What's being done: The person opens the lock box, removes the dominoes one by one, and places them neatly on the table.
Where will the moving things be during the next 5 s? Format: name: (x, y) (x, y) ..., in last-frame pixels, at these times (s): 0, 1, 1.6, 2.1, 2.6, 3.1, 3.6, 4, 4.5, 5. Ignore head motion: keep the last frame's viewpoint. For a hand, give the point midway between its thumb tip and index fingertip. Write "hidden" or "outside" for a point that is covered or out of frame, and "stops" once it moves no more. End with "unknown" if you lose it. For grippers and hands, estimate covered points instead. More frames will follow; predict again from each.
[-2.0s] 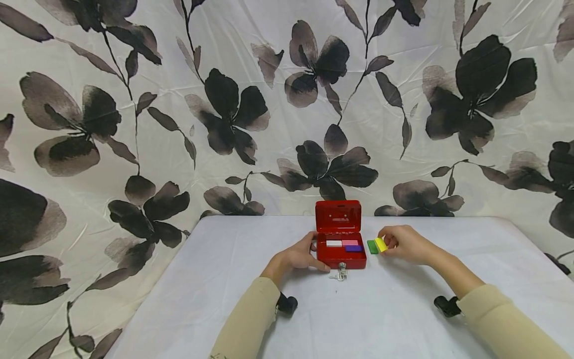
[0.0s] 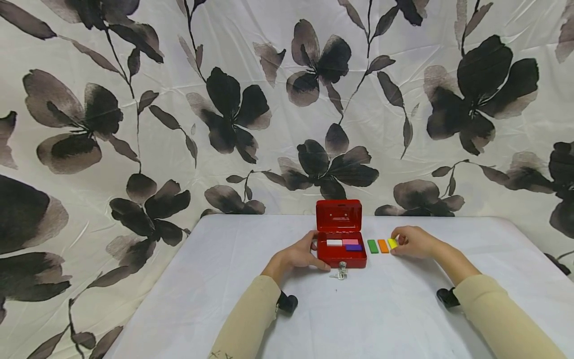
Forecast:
right hand: (381, 246) (377, 238) (361, 240) (350, 243) (345, 247) (344, 248) (343, 252) (342, 251) (338, 250) (336, 251)

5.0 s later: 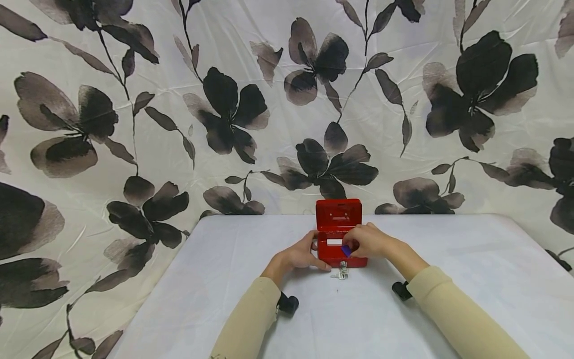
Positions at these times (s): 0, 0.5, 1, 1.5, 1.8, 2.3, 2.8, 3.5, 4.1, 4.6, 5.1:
purple domino: (346, 250) (347, 251) (347, 249) (347, 244) (349, 241) (357, 239) (370, 241) (386, 240) (398, 239) (404, 239) (405, 240)
right hand: (337, 251) (336, 252) (336, 250) (337, 245) (338, 241) (345, 239) (358, 241) (373, 242) (386, 242) (392, 242) (394, 243)

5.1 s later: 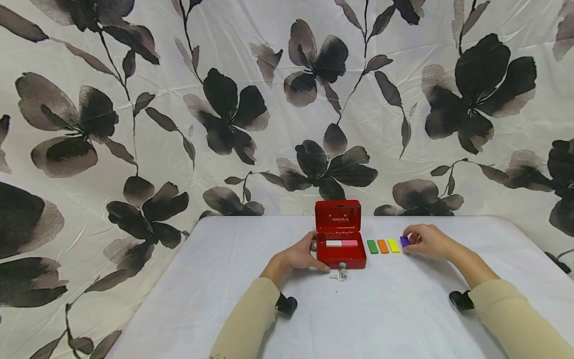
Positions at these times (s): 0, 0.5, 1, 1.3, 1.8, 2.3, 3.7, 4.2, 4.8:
right hand: (393, 244) (391, 244) (390, 245) (390, 244) (390, 245) (395, 246) (359, 243) (344, 246) (332, 247)

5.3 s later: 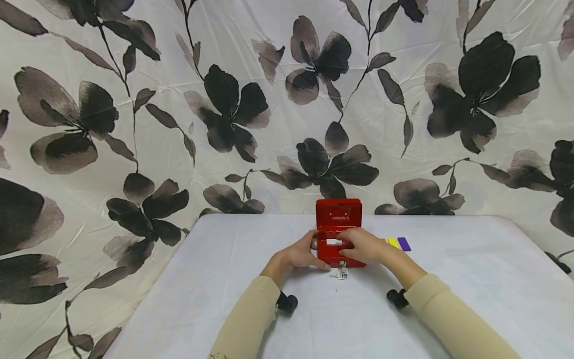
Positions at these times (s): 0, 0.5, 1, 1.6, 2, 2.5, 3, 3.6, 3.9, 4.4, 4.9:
white domino: (334, 242) (333, 244) (331, 245) (330, 246) (329, 246) (330, 247) (329, 247) (328, 243) (331, 244) (338, 241) (356, 242)
right hand: (329, 247) (327, 247) (324, 247) (321, 249) (319, 249) (320, 249) (319, 249) (318, 244) (320, 244) (328, 243) (344, 243)

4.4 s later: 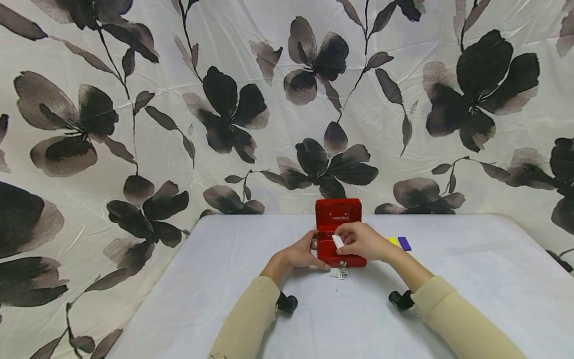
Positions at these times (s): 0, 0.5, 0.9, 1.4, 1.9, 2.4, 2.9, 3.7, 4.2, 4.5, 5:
white domino: (338, 241) (356, 242) (370, 241) (389, 240) (406, 238) (416, 237) (416, 241) stops
right hand: (327, 243) (344, 242) (358, 242) (376, 242) (392, 240) (403, 240) stops

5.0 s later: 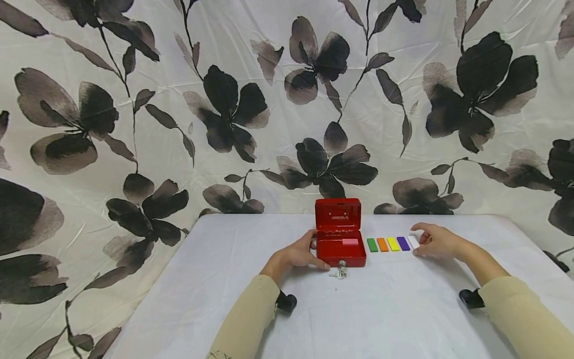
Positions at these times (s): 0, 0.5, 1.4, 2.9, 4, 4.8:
right hand: (402, 241) (397, 240) (360, 239) (340, 247) stops

